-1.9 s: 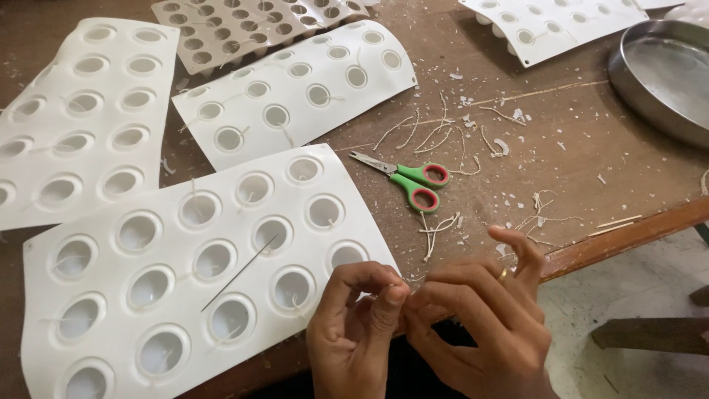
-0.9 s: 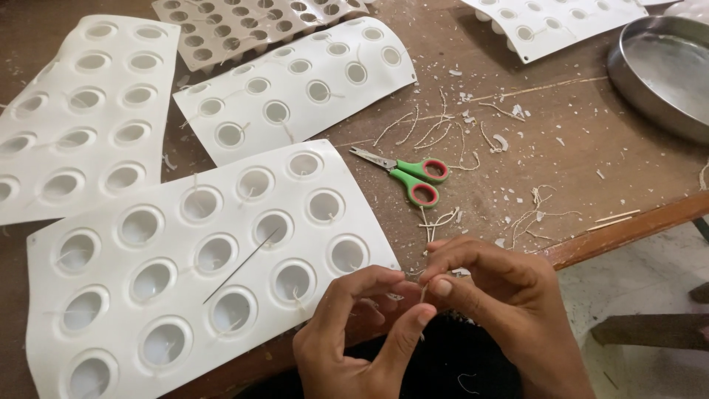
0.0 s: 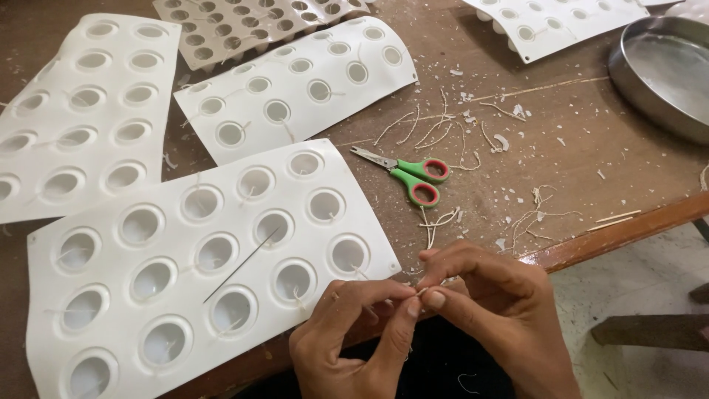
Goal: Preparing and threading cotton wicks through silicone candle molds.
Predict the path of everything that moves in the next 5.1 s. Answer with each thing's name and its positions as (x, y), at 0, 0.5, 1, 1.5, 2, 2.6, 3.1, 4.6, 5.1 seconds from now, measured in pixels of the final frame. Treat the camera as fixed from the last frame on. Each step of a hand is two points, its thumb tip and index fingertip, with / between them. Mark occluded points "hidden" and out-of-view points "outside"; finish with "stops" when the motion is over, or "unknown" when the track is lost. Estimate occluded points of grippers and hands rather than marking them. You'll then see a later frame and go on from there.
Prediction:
thin cotton wick strand: (417, 301) (412, 313) (444, 267) (507, 186) (509, 175) (508, 183) stops
thin cotton wick strand: (414, 308) (417, 333) (362, 286) (345, 294) (388, 298) (407, 301) (424, 300) (466, 226) (477, 194)
left hand: (414, 300)/(403, 289) (396, 297)/(396, 287) (330, 281)/(333, 271) (329, 280)/(328, 276) (380, 283)/(380, 273) (413, 276)/(411, 269) (437, 278)/(422, 263) (419, 269)/(413, 272) (412, 280)/(406, 277)
right hand: (428, 298)/(425, 285) (435, 292)/(433, 285) (496, 259)/(488, 259) (522, 171)/(525, 164) (513, 155)/(512, 149) (525, 142)/(524, 131) (473, 266)/(451, 234) (504, 206)/(505, 204) (490, 179)/(490, 174)

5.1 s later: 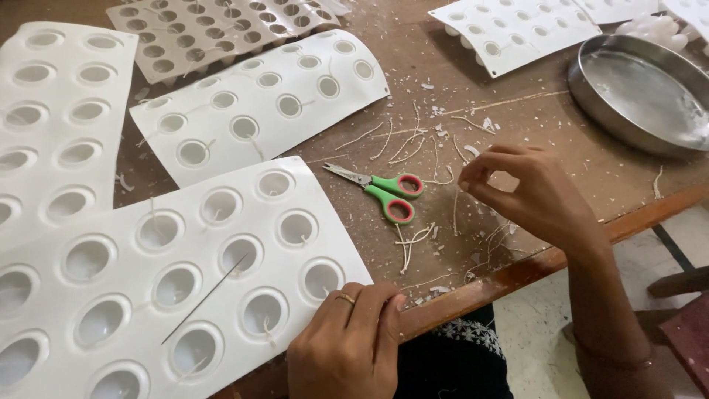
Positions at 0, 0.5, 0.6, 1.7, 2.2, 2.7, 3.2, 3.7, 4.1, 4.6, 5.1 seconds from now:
thin cotton wick strand: (414, 241) (414, 241) (414, 241) (384, 278) (379, 298) (377, 305) (374, 310) (385, 293) (392, 295) (393, 300) (410, 295)
thin cotton wick strand: hidden hidden hidden (385, 277) (380, 295) (379, 302) (376, 307) (385, 292) (391, 294) (394, 300) (403, 298)
thin cotton wick strand: hidden hidden hidden (385, 277) (380, 295) (379, 302) (376, 307) (385, 292) (391, 294) (394, 300) (403, 298)
left hand: (395, 297)/(388, 295) (375, 308)/(372, 304) (370, 311)/(367, 308) (377, 280)/(377, 270) (376, 298)/(372, 292) (371, 297)/(359, 297) (366, 301)/(359, 301) (364, 287)/(377, 282) (388, 295)/(385, 289) (390, 295)/(378, 292) (399, 283)/(387, 283)
right hand: (467, 190)/(466, 185) (467, 179)/(469, 166) (455, 205)/(452, 195) (391, 281)/(383, 276) (387, 297)/(386, 282) (377, 305)/(398, 284) (374, 314)/(395, 284) (390, 303)/(416, 279) (390, 303)/(412, 273) (386, 305)/(423, 291) (424, 304)/(426, 277)

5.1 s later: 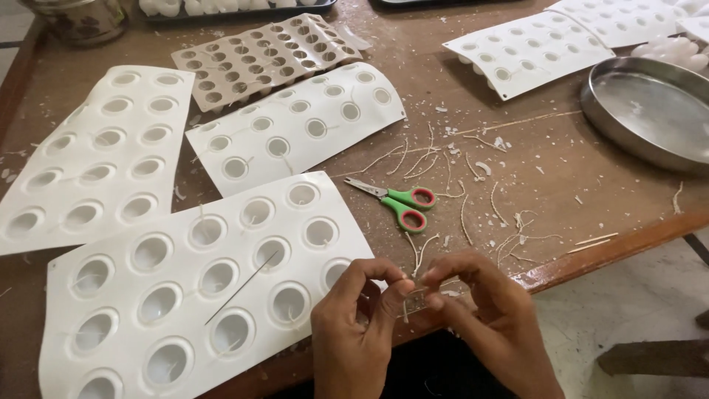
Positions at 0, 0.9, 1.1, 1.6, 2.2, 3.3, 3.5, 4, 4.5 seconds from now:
thin cotton wick strand: (417, 290) (415, 277) (412, 275) (421, 280) (410, 269) (421, 275) (422, 275) (416, 271) (410, 271)
thin cotton wick strand: (412, 295) (404, 268) (400, 265) (407, 268) (393, 256) (410, 262) (410, 262) (401, 258) (397, 259)
thin cotton wick strand: (412, 295) (402, 266) (398, 262) (404, 266) (390, 253) (407, 260) (407, 260) (398, 255) (395, 257)
left hand: (407, 280)/(398, 281) (399, 283)/(395, 276) (395, 280)/(393, 277) (408, 276)/(387, 246) (405, 273)/(394, 266) (411, 280)/(404, 275) (410, 277)/(403, 278) (418, 276)/(405, 262) (391, 267)/(387, 267)
right hand: (431, 301)/(433, 277) (435, 273)/(427, 268) (429, 277)/(422, 270) (428, 270)/(423, 262) (422, 276)/(425, 260) (427, 281)/(426, 275) (428, 281)/(428, 274) (424, 281)/(425, 268) (438, 271)/(435, 271)

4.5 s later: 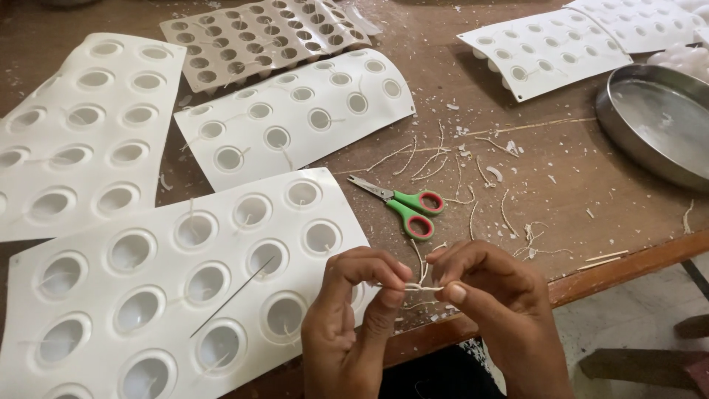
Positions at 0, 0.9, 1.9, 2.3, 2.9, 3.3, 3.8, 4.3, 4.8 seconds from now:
thin cotton wick strand: (422, 288) (388, 268) (382, 274) (397, 281) (424, 307) (451, 275) (539, 220) (510, 210) (516, 213)
thin cotton wick strand: (422, 288) (402, 280) (399, 287) stops
thin cotton wick strand: (422, 288) (398, 284) stops
left hand: (403, 286)/(399, 285) (374, 268)/(370, 268) (368, 259)/(371, 262) (377, 267)/(381, 266) (429, 294)/(399, 268) (437, 297)/(422, 267) (431, 272)/(427, 257) (420, 284)/(413, 262) (398, 260)/(396, 250)
right hand: (451, 288)/(446, 287) (421, 266)/(424, 250) (451, 250)/(441, 228) (415, 290)/(407, 286) (440, 300)/(425, 274) (460, 272)/(455, 267) (528, 217)/(522, 212) (500, 200)/(489, 191) (505, 193)/(496, 180)

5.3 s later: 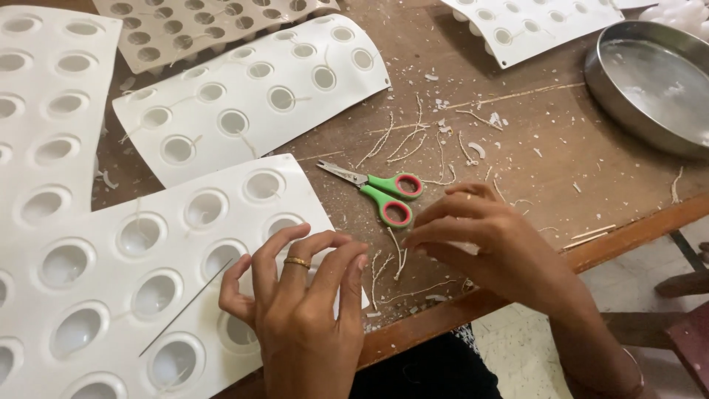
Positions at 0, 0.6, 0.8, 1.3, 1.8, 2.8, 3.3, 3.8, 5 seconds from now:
thin cotton wick strand: (376, 278) (384, 271) (396, 289) (395, 280) (464, 267) (427, 211) stops
thin cotton wick strand: (373, 275) (381, 276) (395, 296) (384, 286) (357, 258) (407, 263) (414, 285) (414, 290) (394, 299)
left hand: (362, 257)/(358, 251) (365, 267)/(358, 261) (377, 275)/(371, 273) (378, 282)/(383, 274) (334, 267)/(341, 260) (396, 267)/(397, 261) (409, 293)/(406, 281) (405, 300)/(400, 290) (380, 305)/(369, 302)
right hand: (423, 255)/(410, 242) (402, 264)/(396, 248) (416, 275)/(412, 259) (421, 281)/(421, 270) (479, 248)/(478, 233) (456, 221)/(443, 203) (430, 292)/(419, 265) (429, 282)/(435, 272) (416, 294)/(411, 275)

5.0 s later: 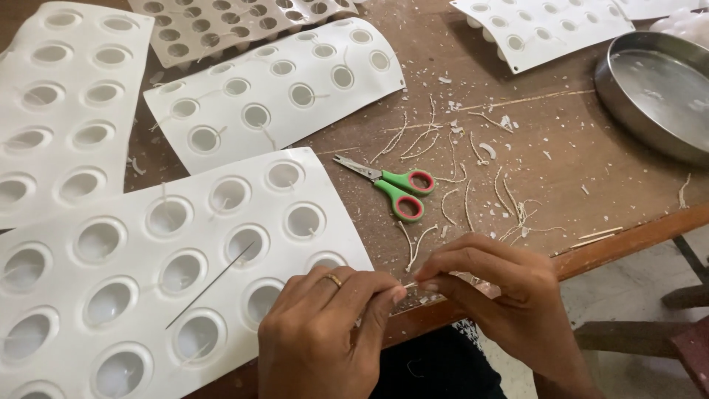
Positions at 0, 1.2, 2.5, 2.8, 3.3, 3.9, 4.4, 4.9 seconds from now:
thin cotton wick strand: (411, 286) (510, 225) hidden hidden (486, 186) stops
thick cotton wick piece: (418, 244) (418, 244) (418, 244) (418, 244) (414, 270) (428, 282) (423, 286) (421, 292)
left hand: (397, 292)/(386, 290) (430, 267)/(389, 286) (410, 268)/(386, 280) (409, 274)/(387, 283) (428, 289)/(407, 249) (420, 285)/(409, 276) (420, 283)/(407, 281) (408, 276)/(403, 287)
right hand: (430, 284)/(426, 265) (523, 217)/(521, 212) (469, 201)/(466, 191) (438, 234)/(433, 222) (437, 260)/(438, 249) (436, 290)/(442, 266) (429, 290)/(430, 282) (424, 299)/(437, 284)

